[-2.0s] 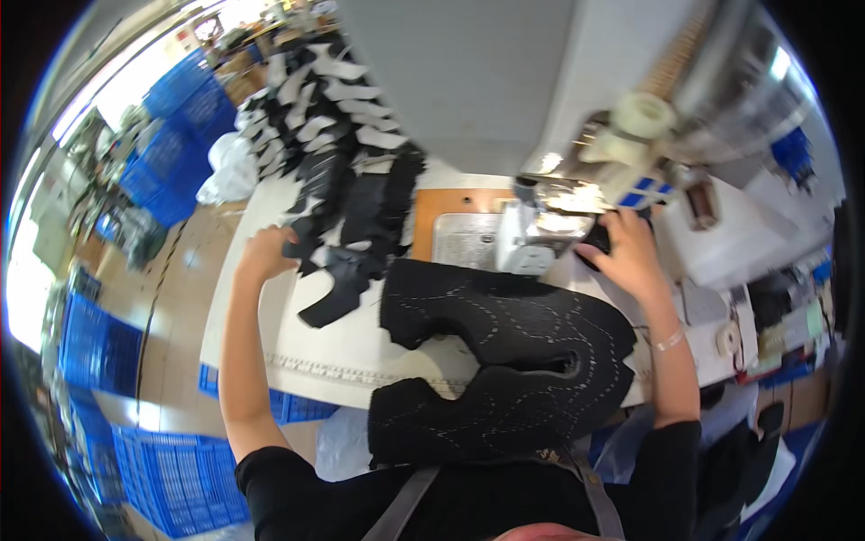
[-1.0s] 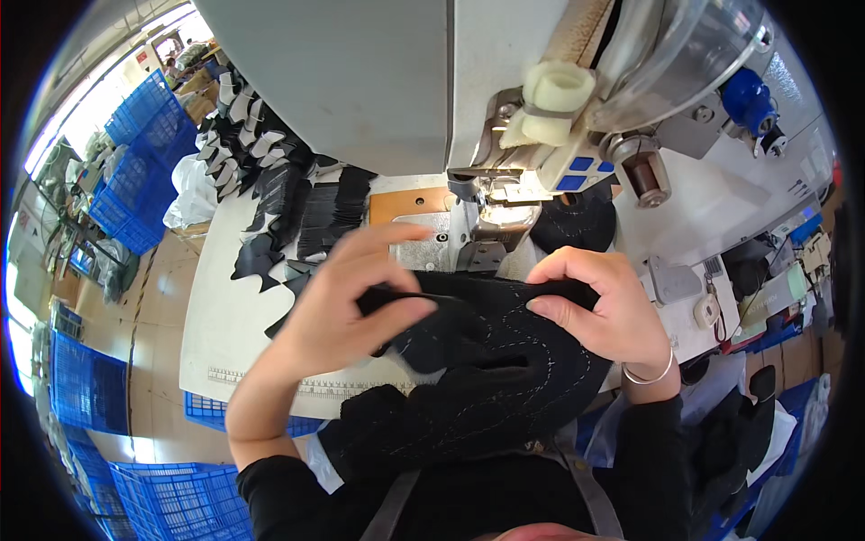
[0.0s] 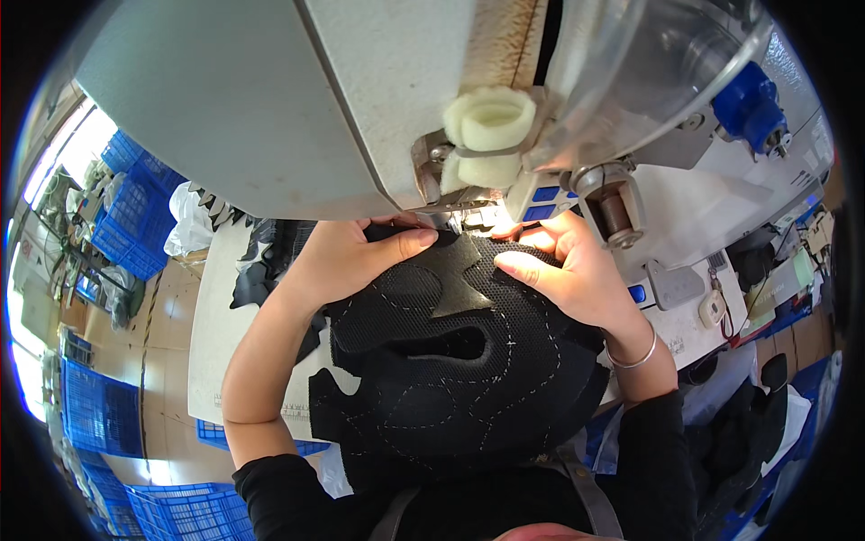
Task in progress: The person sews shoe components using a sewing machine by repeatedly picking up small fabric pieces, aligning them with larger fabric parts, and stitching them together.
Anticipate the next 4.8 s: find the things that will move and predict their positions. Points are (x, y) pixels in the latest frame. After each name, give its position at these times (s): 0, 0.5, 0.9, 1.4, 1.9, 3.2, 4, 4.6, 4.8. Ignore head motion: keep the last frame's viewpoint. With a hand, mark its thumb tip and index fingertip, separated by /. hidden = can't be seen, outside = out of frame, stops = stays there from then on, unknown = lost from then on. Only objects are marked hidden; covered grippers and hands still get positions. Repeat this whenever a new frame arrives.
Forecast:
black mesh shoe upper: (487, 331) (487, 320) (475, 311) (476, 323) (471, 297) (450, 340) (442, 303) (453, 300) (525, 247)
small pointed black overlay piece: (453, 275) (452, 265) (441, 266) (455, 273) hidden (451, 253) (421, 241) hidden hidden
left hand: (434, 241)/(427, 227) (437, 230)/(433, 200) (424, 237)/(420, 207) (417, 286)/(441, 255) (418, 294)/(446, 252) (412, 339)/(394, 261) (361, 308)/(353, 263) (424, 299)/(447, 254) (412, 288)/(438, 247)
right hand: (503, 263)/(499, 232) (500, 253)/(496, 229) (501, 256)/(503, 238) (494, 276)/(494, 248) (513, 306)/(511, 269) (530, 252)/(517, 234) (525, 255)/(509, 237) (481, 282)/(477, 267) (467, 290)/(472, 276)

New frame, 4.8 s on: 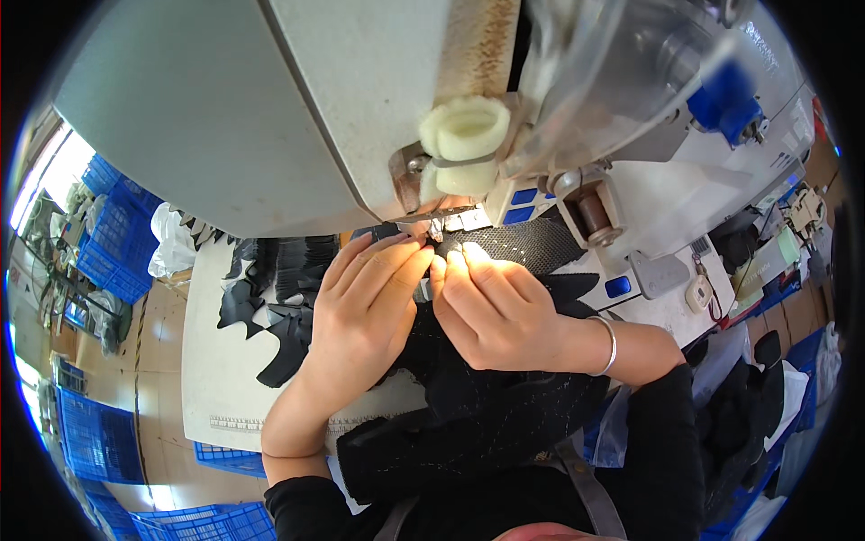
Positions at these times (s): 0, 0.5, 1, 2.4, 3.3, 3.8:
black mesh shoe upper: (507, 248) (505, 272) (457, 309) (450, 298) (413, 292) (434, 293)
curved black overlay strip: (286, 352) (286, 352) (286, 352) (286, 352) (294, 340) (327, 315)
left hand: (398, 297)/(420, 254) (406, 269)/(418, 241) (426, 276)/(438, 246) (373, 303)/(391, 285) (297, 356)/(275, 353) (318, 319)/(313, 290)
right hand: (452, 294)/(456, 280) (431, 295)/(436, 266) (507, 304)/(492, 289) (514, 266)/(491, 255) (525, 279)/(493, 253) (461, 306)/(443, 334)

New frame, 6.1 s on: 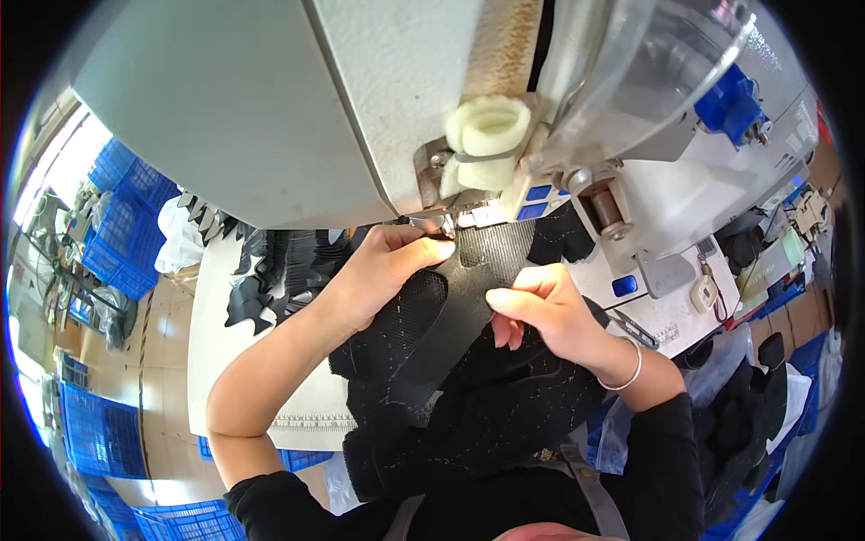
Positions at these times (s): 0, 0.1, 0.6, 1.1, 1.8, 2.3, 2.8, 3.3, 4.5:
black mesh shoe upper: (412, 318) (420, 318) (409, 300) (399, 244) (465, 258) (475, 239) (393, 232) (537, 235) (560, 221)
curved black overlay strip: (453, 308) (463, 309) (458, 292) (460, 249) hidden hidden hidden hidden hidden
small pointed black overlay piece: (247, 304) (247, 304) (247, 304) (247, 304) (247, 304) (247, 304) (247, 304) (247, 304) (227, 329)
left hand: (447, 247)/(453, 260) (450, 260)/(453, 260) (443, 241)/(437, 238) (433, 310)/(449, 270) (419, 262)/(434, 254) (410, 273)/(427, 248) (406, 267)/(433, 248) (382, 226)/(386, 215) (220, 339)/(216, 331)
right hand: (491, 296)/(490, 326) (496, 284)/(503, 316) (491, 252)/(496, 286) (472, 275)/(468, 303) (509, 276)/(497, 261) (509, 278)/(498, 255) (544, 224)/(543, 194) (562, 204)/(558, 171) (737, 246)/(740, 227)

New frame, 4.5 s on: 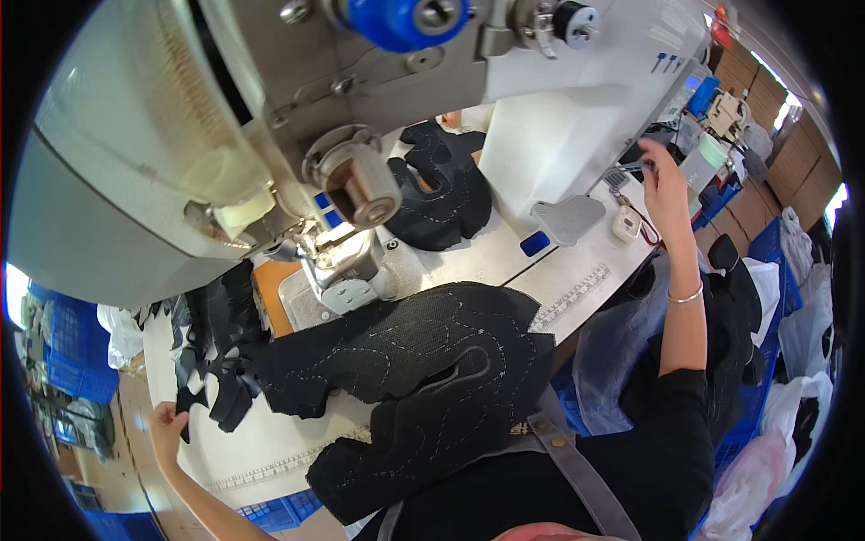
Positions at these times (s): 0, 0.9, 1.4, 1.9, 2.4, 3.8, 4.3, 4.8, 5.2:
black mesh shoe upper: (453, 352) (452, 354) (399, 362) (379, 337) (361, 333) (341, 344) (315, 379) (336, 363) (350, 352)
small pointed black overlay piece: (188, 403) (368, 375) (330, 352) (311, 305) (300, 298) hidden (249, 317) (286, 290) (302, 278)
left hand: (183, 415)/(177, 408) (375, 361)/(365, 353) (358, 322)/(346, 297) (317, 279)/(311, 261) (303, 259)/(302, 234) (312, 326)/(302, 286) (315, 359)/(287, 284) (323, 371)/(276, 293) (340, 375)/(290, 300)
right hand: (647, 168)/(644, 148) (477, 334)/(482, 287) (423, 307)/(418, 286) (381, 268)/(373, 237) (361, 259)/(362, 240) (376, 302)/(345, 273) (406, 247)/(373, 243) (399, 252)/(373, 253) (402, 247)/(373, 244)

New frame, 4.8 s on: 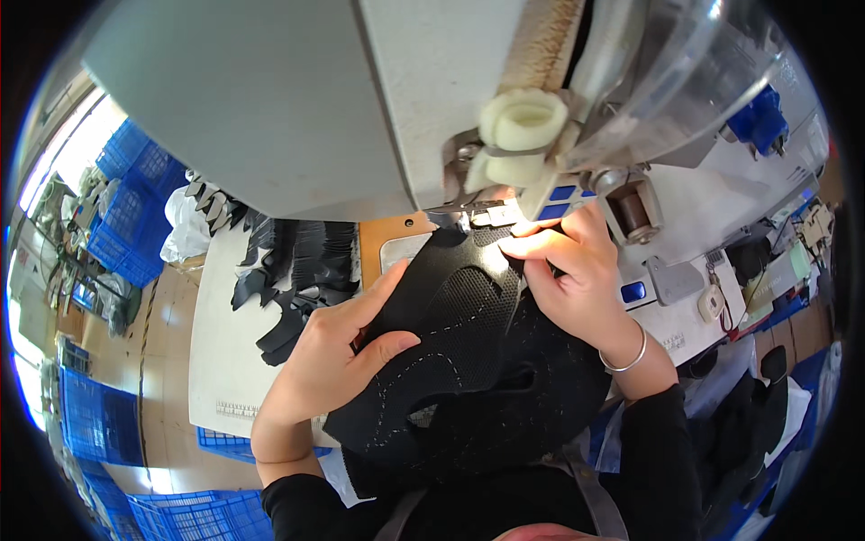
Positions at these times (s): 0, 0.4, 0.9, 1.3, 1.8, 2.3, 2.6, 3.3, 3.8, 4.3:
black mesh shoe upper: (446, 345) (462, 340) (450, 324) (476, 309) (471, 304) (524, 243) (525, 265) (471, 301) (473, 279) (467, 289)
small pointed black overlay piece: (453, 260) (464, 257) (436, 249) (425, 239) hidden hidden hidden hidden hidden hidden
left hand: (418, 346)/(401, 254) (432, 356)/(412, 266) (380, 307)/(364, 257) (504, 355)/(481, 274) (444, 300)/(458, 263) (414, 279)/(439, 248) (414, 265)/(433, 239) (443, 274)/(459, 243) (430, 260)/(450, 241) (407, 306)/(421, 272)
right hand: (531, 258)/(513, 251) (534, 254)/(516, 242) (526, 252)/(512, 238) (522, 257)/(506, 241) (496, 275)/(491, 257) (471, 294)/(476, 276) (448, 299)/(463, 274) (532, 303)/(511, 298) (485, 296)/(501, 305) (533, 272)/(520, 251)

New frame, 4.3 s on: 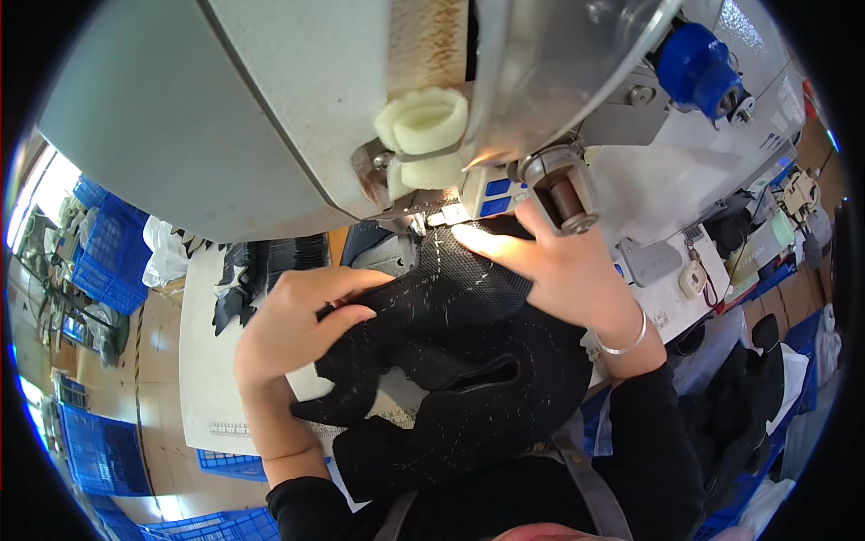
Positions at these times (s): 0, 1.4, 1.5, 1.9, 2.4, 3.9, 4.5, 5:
black mesh shoe upper: (432, 291) (451, 283) (465, 279) (468, 274) (457, 276) (390, 315) (369, 257) (441, 252)
curved black overlay strip: hidden (394, 290) (405, 288) (413, 286) (409, 293) (437, 299) (421, 251) hidden
left hand: (374, 314)/(385, 278) (410, 322)/(409, 310) (417, 322)/(423, 302) (427, 332)/(433, 302) (418, 301)/(385, 237) (422, 249)/(416, 236) (412, 311)/(428, 272) (402, 280)/(417, 258)
right hand: (499, 268)/(483, 248) (447, 361)/(442, 344) (446, 356)/(441, 341) (450, 352)/(443, 344) (455, 329)/(461, 352) (471, 253)/(477, 284) (445, 289)/(447, 311) (496, 264)/(484, 250)

